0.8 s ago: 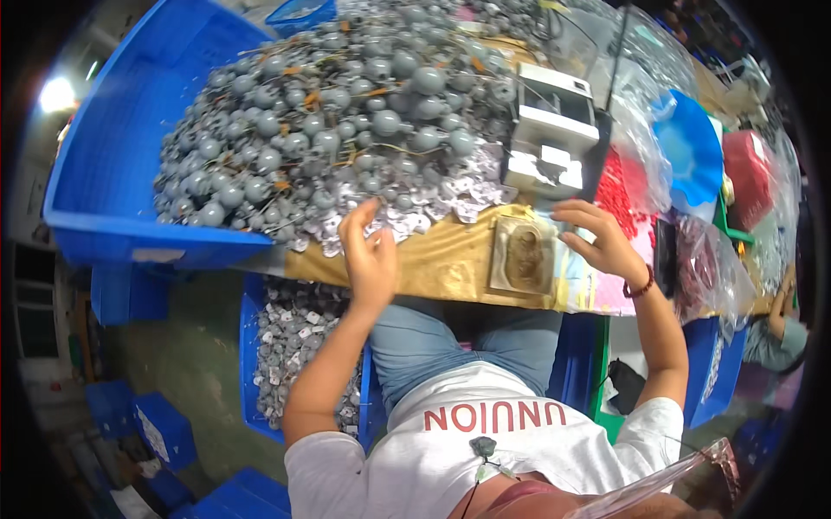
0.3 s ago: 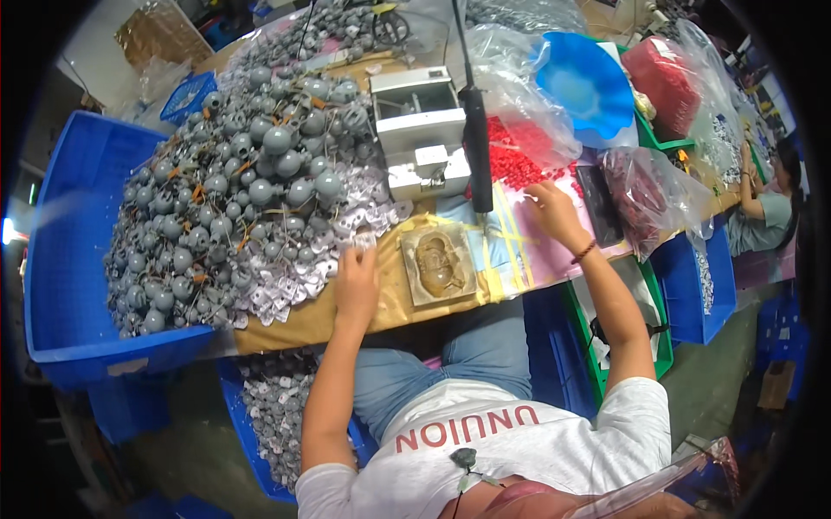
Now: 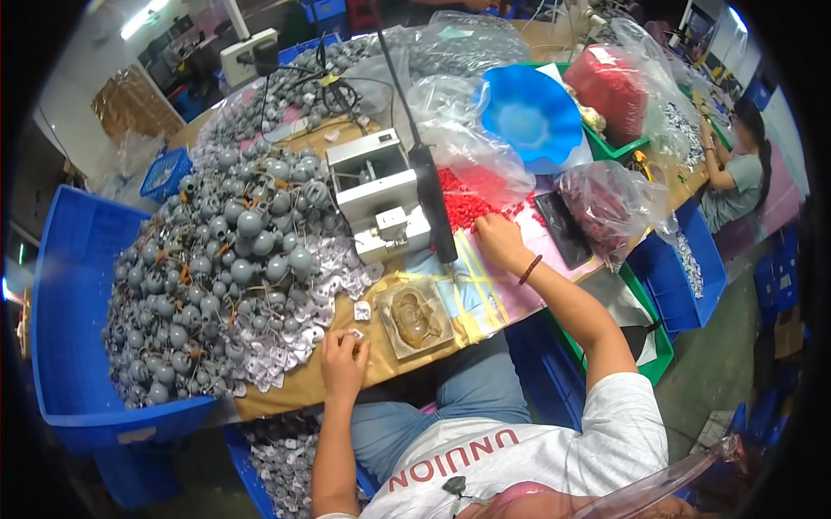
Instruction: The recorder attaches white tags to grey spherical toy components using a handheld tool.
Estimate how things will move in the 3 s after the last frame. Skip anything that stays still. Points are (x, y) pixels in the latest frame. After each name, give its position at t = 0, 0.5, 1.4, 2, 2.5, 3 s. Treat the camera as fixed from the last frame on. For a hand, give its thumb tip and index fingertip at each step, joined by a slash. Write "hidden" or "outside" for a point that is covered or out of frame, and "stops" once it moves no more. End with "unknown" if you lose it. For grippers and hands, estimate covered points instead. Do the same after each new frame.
white plastic tag: (353, 336) (413, 309) (408, 312) stops
grey spherical toy component with cord: (301, 261) (301, 261) (250, 227) (354, 297) (407, 361) (405, 345)
left hand: (362, 347)/(357, 340) (420, 324)/(418, 313) (268, 235)/(243, 208) (344, 318)/(343, 271) (414, 358)/(412, 345) (412, 349)/(407, 336)
right hand: (480, 233)/(482, 231) (475, 259)/(472, 253) (425, 323)/(417, 314) (416, 316)/(404, 273) (451, 336)/(437, 334) (428, 322)/(413, 313)

